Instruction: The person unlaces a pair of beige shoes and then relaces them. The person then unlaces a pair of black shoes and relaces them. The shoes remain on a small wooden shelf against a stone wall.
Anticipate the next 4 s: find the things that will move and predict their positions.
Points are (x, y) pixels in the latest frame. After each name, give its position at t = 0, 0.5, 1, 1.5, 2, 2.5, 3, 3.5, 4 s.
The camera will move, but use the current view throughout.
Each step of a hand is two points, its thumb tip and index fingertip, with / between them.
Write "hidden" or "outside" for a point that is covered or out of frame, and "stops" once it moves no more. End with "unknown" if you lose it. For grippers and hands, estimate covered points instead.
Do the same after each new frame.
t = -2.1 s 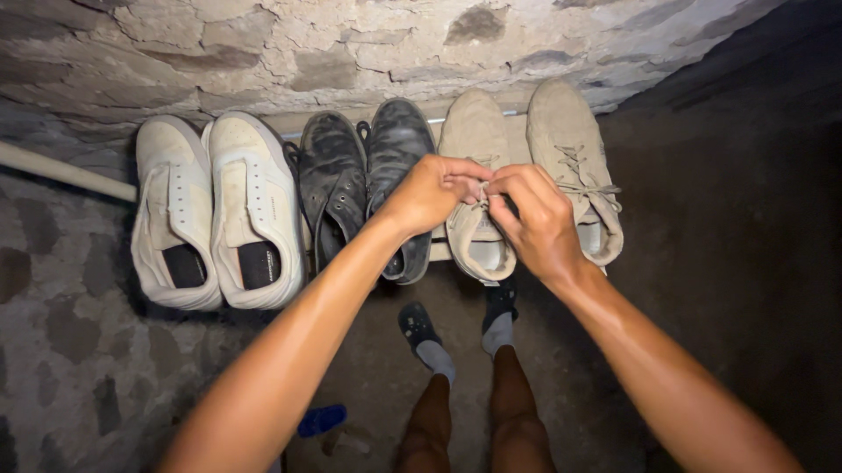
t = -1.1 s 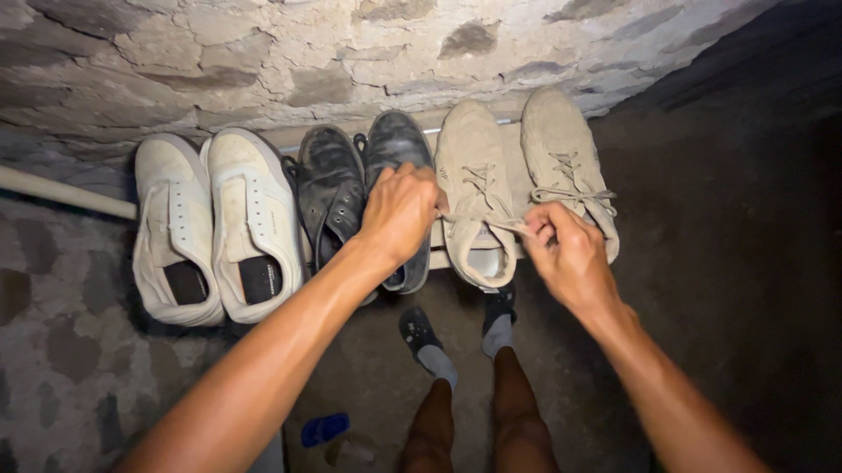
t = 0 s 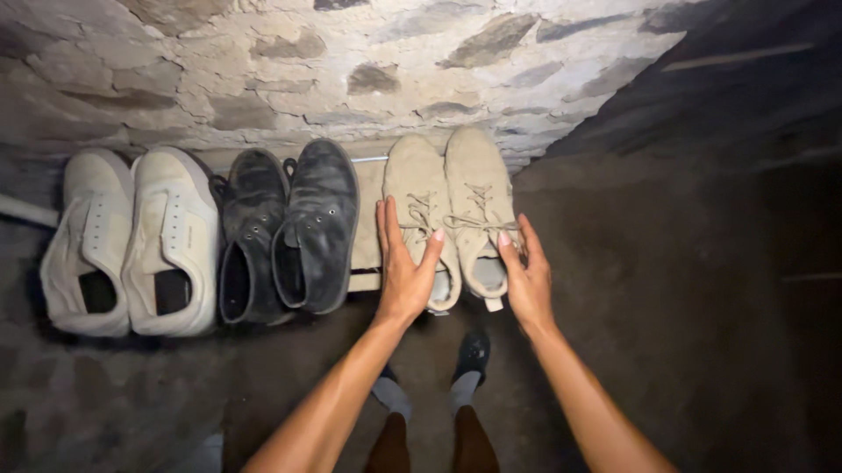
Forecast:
beige suede shoe: (420, 217) (428, 216) (428, 217) (402, 221) stops
black leather shoe: (317, 226) (317, 226) (317, 226) (278, 236) (286, 225) (259, 241) (329, 233) stops
black shoelace: hidden hidden hidden hidden (231, 208) (231, 208) (256, 205) (56, 209) outside
left hand: (437, 236)/(385, 200) (453, 243)/(401, 195) (433, 254)/(385, 198) (237, 311)/(223, 294) (258, 305)/(233, 257) (220, 305)/(214, 276) (174, 308)/(179, 291) outside/(17, 213) outside
right hand: (502, 241)/(518, 220) (498, 245)/(520, 216) (512, 231)/(539, 199) (239, 304)/(238, 283) (266, 286)/(279, 283) (228, 241)/(219, 231) (266, 222)/(264, 214) (78, 194)/(82, 184) (58, 71)/(81, 78)

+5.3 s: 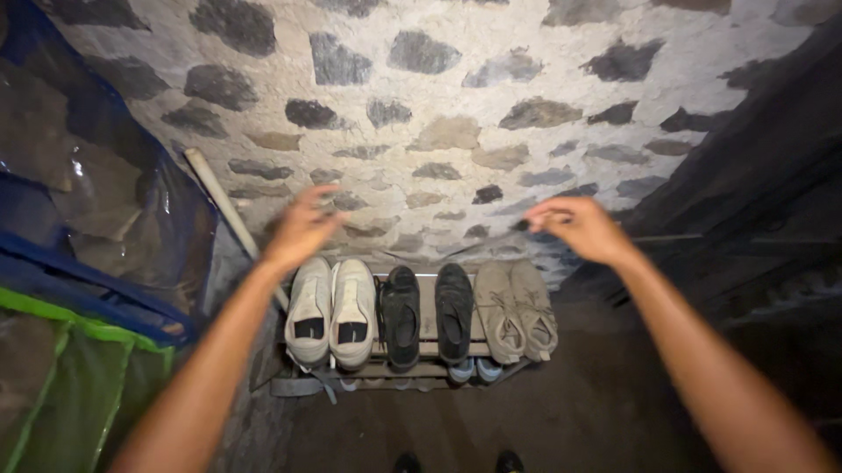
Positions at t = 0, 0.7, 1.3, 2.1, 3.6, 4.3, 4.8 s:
black leather shoe: (453, 311) (453, 311) (453, 311) (453, 311) (473, 323) stops
black shoelace: (447, 252) (505, 264) (449, 268) (443, 299) (444, 299) (451, 303) (451, 304)
left hand: (344, 223)/(334, 195) (509, 274)/(504, 268) (439, 267)/(436, 268) (437, 294)/(432, 291) (440, 300)/(439, 298) (443, 305)/(441, 303) (443, 306)/(445, 297)
right hand: (540, 224)/(530, 218) (518, 256)/(512, 254) (540, 258)/(533, 257) (449, 308)/(451, 305) (457, 302)/(462, 298) (463, 305)/(462, 304) (457, 308)/(453, 298)

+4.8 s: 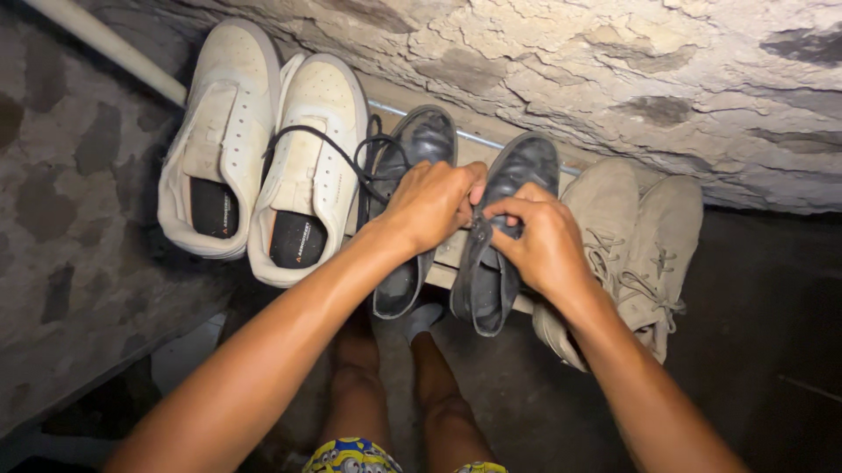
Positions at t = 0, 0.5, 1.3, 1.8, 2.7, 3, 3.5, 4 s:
black shoelace: (479, 217) (478, 216) (496, 208) (508, 205) (523, 227) (535, 229) stops
left hand: (463, 207)/(472, 195) (466, 212)/(472, 195) (495, 206)/(491, 191) (502, 227)/(503, 194) (512, 217)/(514, 214) (518, 227)/(521, 223) (527, 226)/(527, 222) (529, 227)/(530, 225)
right hand: (487, 231)/(487, 209) (486, 227)/(487, 216) (494, 226)/(496, 207) (540, 202)/(550, 195) (537, 243)/(548, 228) (553, 252)/(561, 222) stops

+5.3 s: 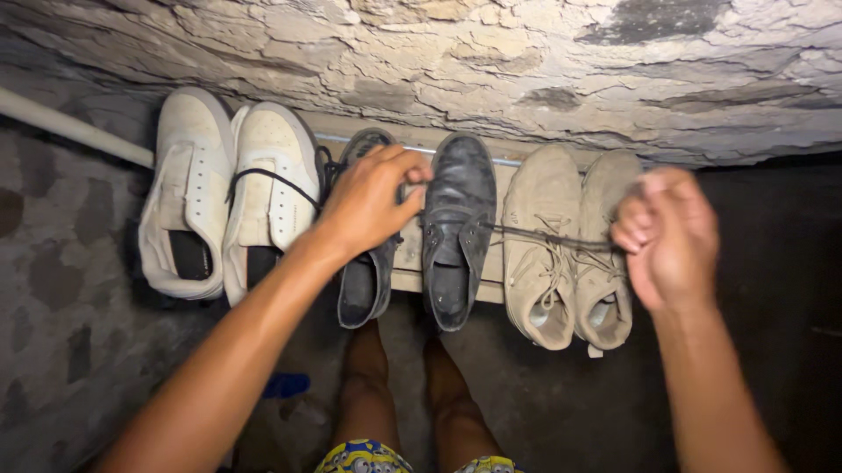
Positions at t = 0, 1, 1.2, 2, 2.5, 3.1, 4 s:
black leather shoe: (457, 230) (457, 230) (457, 230) (470, 229) (470, 233) (512, 310) (447, 243)
black shoelace: (520, 233) (507, 245) (520, 246) (503, 227) (550, 233) (595, 291) (400, 283)
left hand: (416, 193)/(425, 178) (428, 203)/(432, 202) (473, 218)/(495, 190) (479, 239)/(455, 222) (472, 251)/(451, 241) (528, 220)/(541, 209) (352, 153)/(368, 141)
right hand: (654, 185)/(651, 187) (566, 197)/(566, 187) (548, 190)/(540, 175) (534, 216)/(530, 213) (700, 198)/(700, 194) (688, 237)/(681, 216) (427, 243)/(443, 226)

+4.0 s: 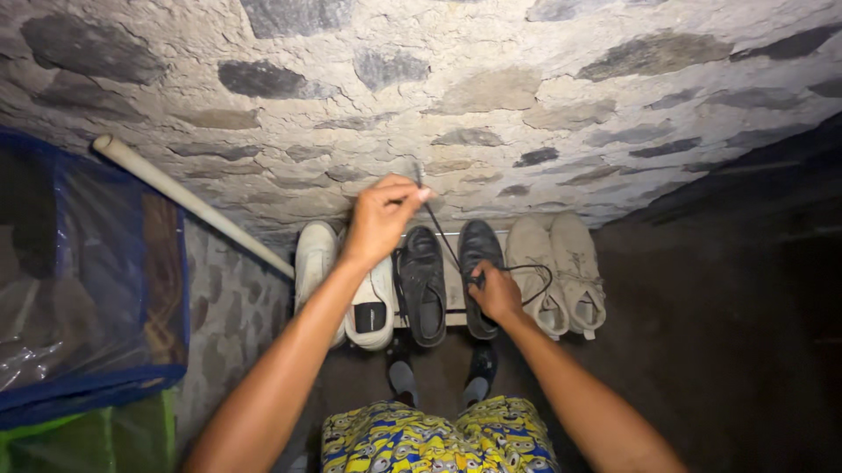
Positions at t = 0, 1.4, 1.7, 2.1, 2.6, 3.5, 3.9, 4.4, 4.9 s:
black shoelace: (455, 256) (540, 217) (515, 210) (507, 224) (515, 225) (529, 205) (542, 200) (543, 254) (492, 258)
left hand: (427, 198)/(431, 195) (540, 230)/(536, 222) (516, 210)/(514, 206) (514, 207)/(509, 204) (512, 198)/(507, 194) (521, 180)/(525, 167) (542, 180)/(544, 171) (440, 185)/(437, 176) (467, 266)/(455, 254)
right hand: (470, 287)/(478, 274) (553, 198)/(548, 191) (527, 231)/(521, 225) (512, 258)/(510, 257) (519, 246)/(523, 245) (553, 183)/(547, 173) (558, 185)/(551, 175) (579, 195)/(571, 188) (528, 256)/(523, 253)

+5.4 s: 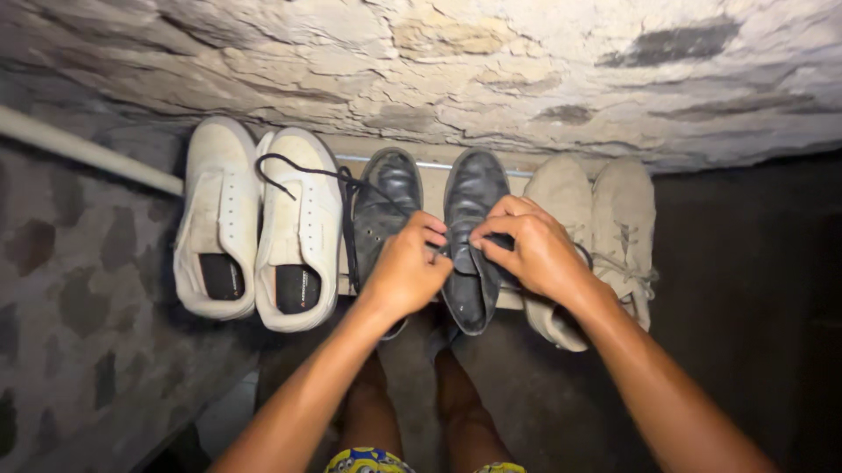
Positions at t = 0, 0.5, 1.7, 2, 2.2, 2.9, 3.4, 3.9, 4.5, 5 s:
black shoelace: (457, 242) (444, 237) (398, 210) (367, 220) (351, 236) (420, 222) (446, 194) (409, 226) (493, 253) (492, 236)
left hand: (446, 258)/(441, 230) (437, 251)/(440, 222) (311, 147)/(324, 149) (217, 138)/(231, 138) (224, 181)/(232, 175) (404, 221)/(406, 219) (421, 132)/(438, 122) (391, 77)/(397, 28) (493, 241)/(494, 230) (485, 240)/(475, 227)
right hand: (481, 247)/(476, 236) (464, 241)/(462, 229) (459, 272)/(492, 241) (458, 278)/(495, 243) (454, 247)/(463, 226) (430, 215)/(424, 209) (464, 246)/(460, 238) (465, 265)/(476, 220) (499, 263)/(503, 248) (512, 264)/(514, 251)

